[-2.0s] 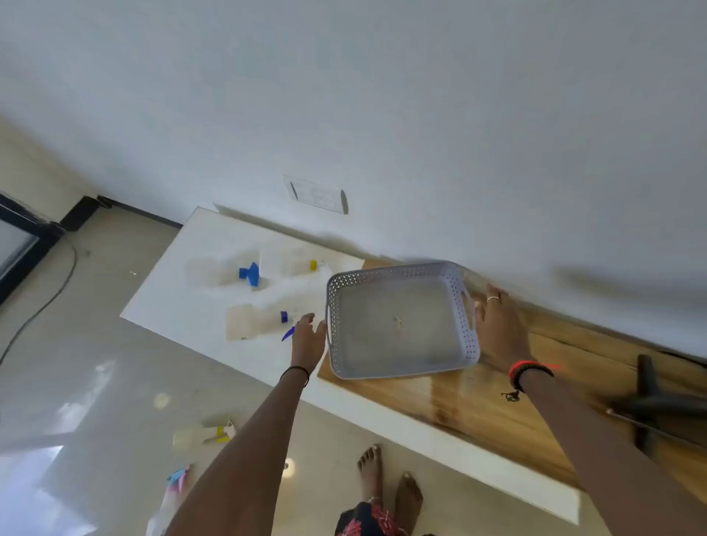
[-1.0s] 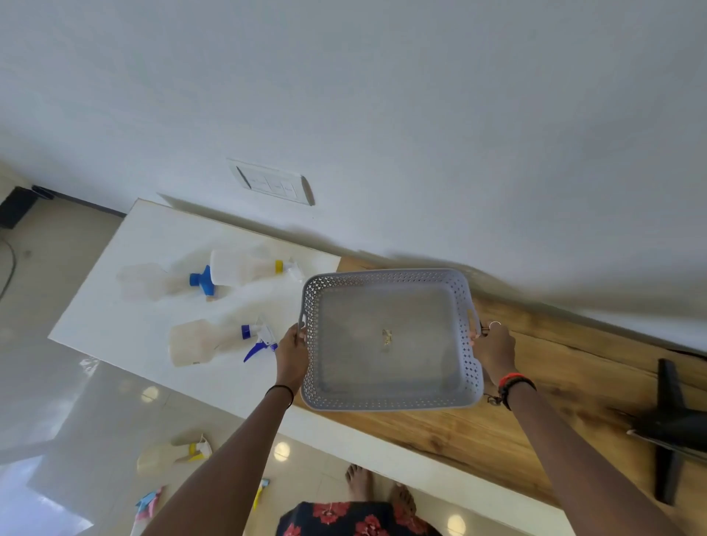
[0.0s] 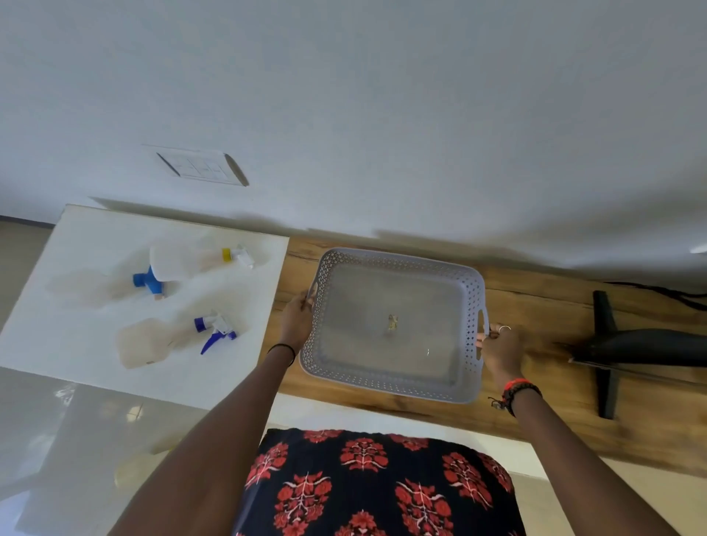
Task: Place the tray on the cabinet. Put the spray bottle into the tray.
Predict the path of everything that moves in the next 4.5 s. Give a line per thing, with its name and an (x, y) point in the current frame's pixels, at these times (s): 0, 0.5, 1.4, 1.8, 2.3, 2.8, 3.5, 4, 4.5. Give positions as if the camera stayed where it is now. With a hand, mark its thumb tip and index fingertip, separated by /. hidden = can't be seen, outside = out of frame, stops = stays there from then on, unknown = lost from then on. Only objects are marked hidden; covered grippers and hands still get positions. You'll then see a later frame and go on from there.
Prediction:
spray bottle with white head and dark blue trigger: (160, 338) (160, 338) (160, 338) (160, 337) (157, 328) (233, 290) (339, 274) (347, 273) (349, 273)
left hand: (306, 302)/(314, 293) (284, 301)/(281, 294) (149, 353)/(129, 331) (151, 368)/(133, 326) (155, 361)/(137, 324) (226, 327)/(206, 273) (339, 302)/(326, 256) (341, 289)/(329, 257) (338, 285)/(328, 255)
right hand: (486, 338)/(485, 331) (461, 312)/(465, 294) (216, 351)/(217, 353) (174, 359)/(160, 355) (177, 327)/(179, 327) (253, 294)/(251, 289) (353, 278)/(360, 273) (356, 283)/(365, 275) (364, 280)/(369, 277)

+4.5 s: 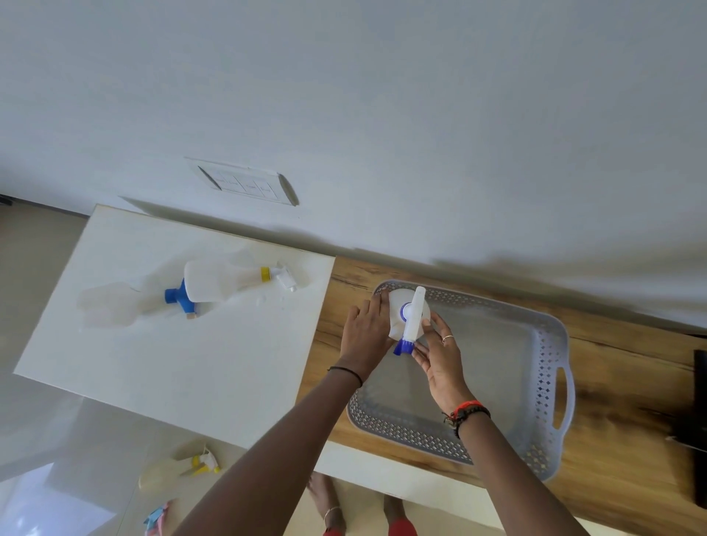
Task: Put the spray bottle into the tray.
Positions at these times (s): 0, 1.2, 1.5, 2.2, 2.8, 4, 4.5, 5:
spray bottle with white trigger and yellow collar: (221, 280) (221, 280) (221, 280) (222, 303) (242, 369) (474, 386) (467, 349) (455, 346)
left hand: (393, 325)/(383, 288) (215, 304)/(196, 254) (216, 301)/(202, 250) (218, 335)/(192, 298) (254, 414)/(223, 355) (478, 428)/(451, 361) (473, 385)/(450, 327) (452, 371)/(429, 332)
right hand: (424, 323)/(427, 315) (255, 312)/(255, 307) (243, 306)/(246, 295) (236, 326)/(242, 303) (267, 364)/(265, 354) (502, 400)/(504, 382) (493, 362)/(496, 344) (483, 358)/(489, 345)

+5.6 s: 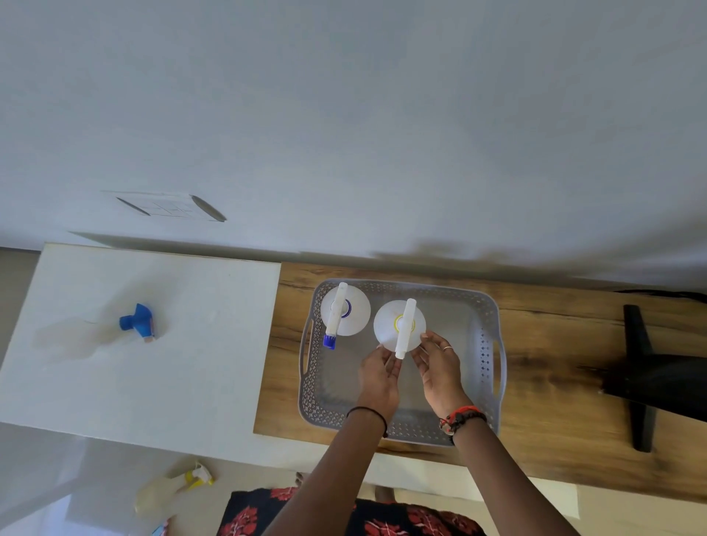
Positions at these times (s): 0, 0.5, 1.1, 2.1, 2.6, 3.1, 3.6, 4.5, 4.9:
spray bottle with white trigger and yellow collar: (400, 325) (396, 312) (389, 310) stops
spray bottle with blue head: (80, 334) (80, 334) (80, 334) (80, 334) (91, 338) (96, 343) (155, 350) (378, 396) (433, 365)
left hand: (385, 349)/(393, 343) (383, 336)/(390, 329) (342, 350)/(349, 352) (46, 350)/(45, 339) (83, 361)/(67, 314) (99, 373)/(70, 336) (150, 391)/(120, 341) (373, 448)/(353, 380) (437, 405)/(413, 350)
right hand: (421, 337)/(422, 330) (415, 326)/(416, 320) (395, 365)/(388, 362) (205, 356)/(216, 344) (94, 360)/(106, 353) (94, 366)/(100, 353) (160, 349)/(158, 349) (394, 412)/(396, 411) (455, 377)/(459, 368)

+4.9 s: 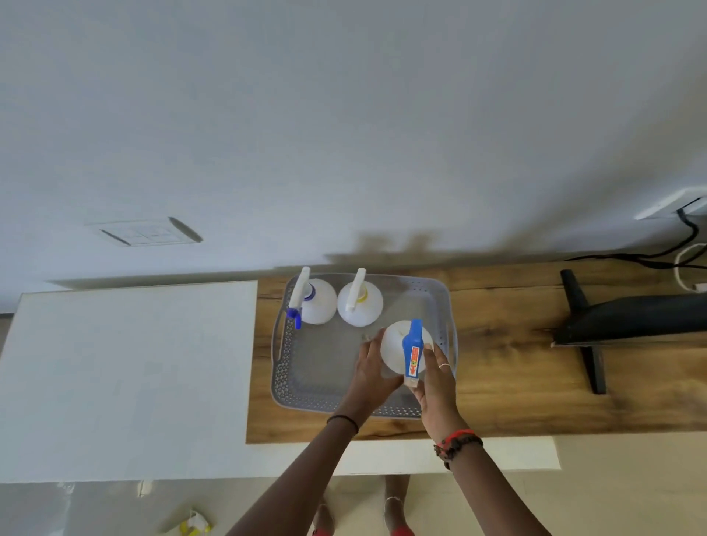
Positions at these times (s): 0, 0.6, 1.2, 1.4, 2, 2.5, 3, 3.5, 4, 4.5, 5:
spray bottle with blue head: (407, 346) (407, 322) (405, 306) (405, 306) (410, 301) stops
left hand: (412, 376)/(385, 333) (410, 340)/(389, 309) (404, 331)/(401, 324) (403, 331)/(398, 324) (348, 366)/(349, 362) (178, 506)/(186, 493) outside outside outside outside outside
right hand: (424, 347)/(428, 342) (427, 321)/(428, 319) (423, 314)/(425, 311) (423, 314)/(422, 311) (388, 372)/(379, 371) (253, 474)/(253, 470) outside outside outside outside outside

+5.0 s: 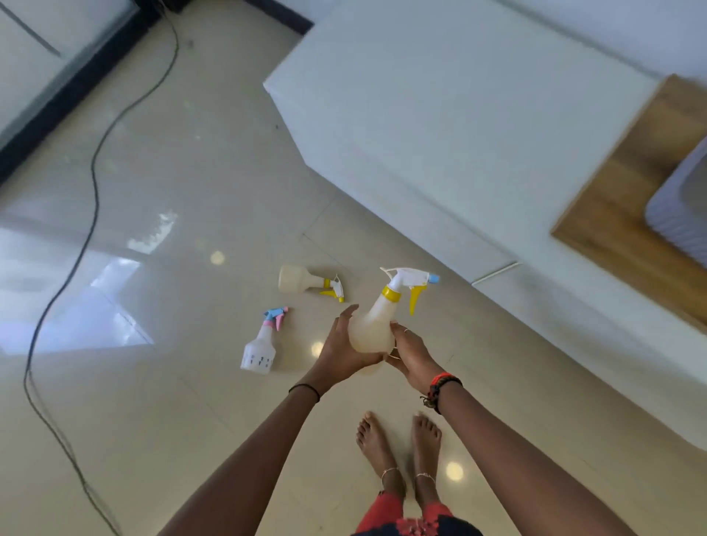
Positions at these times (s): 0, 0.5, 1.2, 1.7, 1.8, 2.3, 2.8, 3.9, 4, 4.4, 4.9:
spray bottle with yellow trigger and light blue nozzle: (373, 326) (444, 301) outside outside outside outside outside outside stops
left hand: (386, 357)/(356, 306) (476, 361)/(422, 273) outside outside outside outside outside outside/(698, 173) (688, 173)/(673, 180) (482, 247)/(478, 251) (235, 351)/(246, 362)
right hand: (390, 323)/(377, 327) (480, 282)/(450, 285) outside outside outside outside outside outside outside (625, 260)/(620, 256) (361, 350)/(357, 346)

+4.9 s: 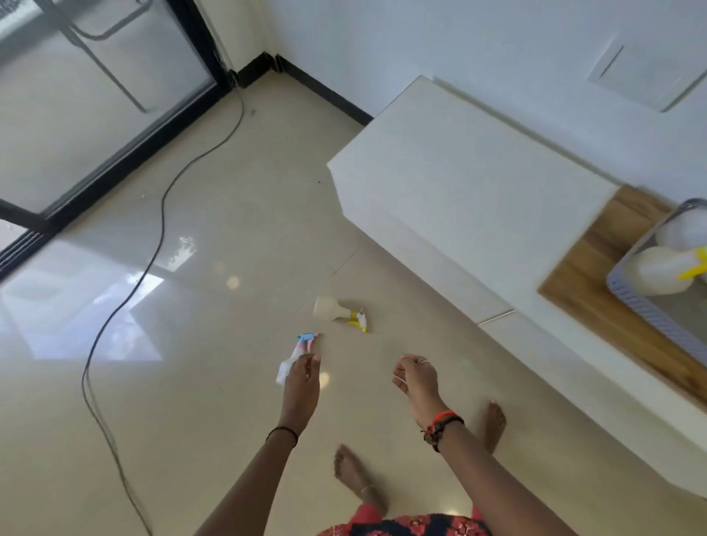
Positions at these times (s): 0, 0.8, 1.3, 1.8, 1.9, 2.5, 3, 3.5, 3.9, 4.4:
spray bottle with light blue head and pink trigger: (291, 365) (291, 365) (293, 365) (282, 369) (280, 366) (303, 351) (434, 326) (665, 324) outside outside
left hand: (312, 358)/(319, 366) (272, 377)/(272, 375) (303, 371)/(285, 369) (292, 377)/(273, 371) (290, 376)/(266, 368) (310, 383)/(286, 340) (444, 363)/(423, 308) (671, 356)/(650, 291) outside outside
right hand: (399, 365)/(397, 361) (314, 375)/(316, 377) (305, 371)/(298, 373) (299, 367)/(293, 369) (296, 362)/(288, 366) (317, 340)/(308, 342) (461, 315)/(446, 323) outside/(686, 321) outside outside

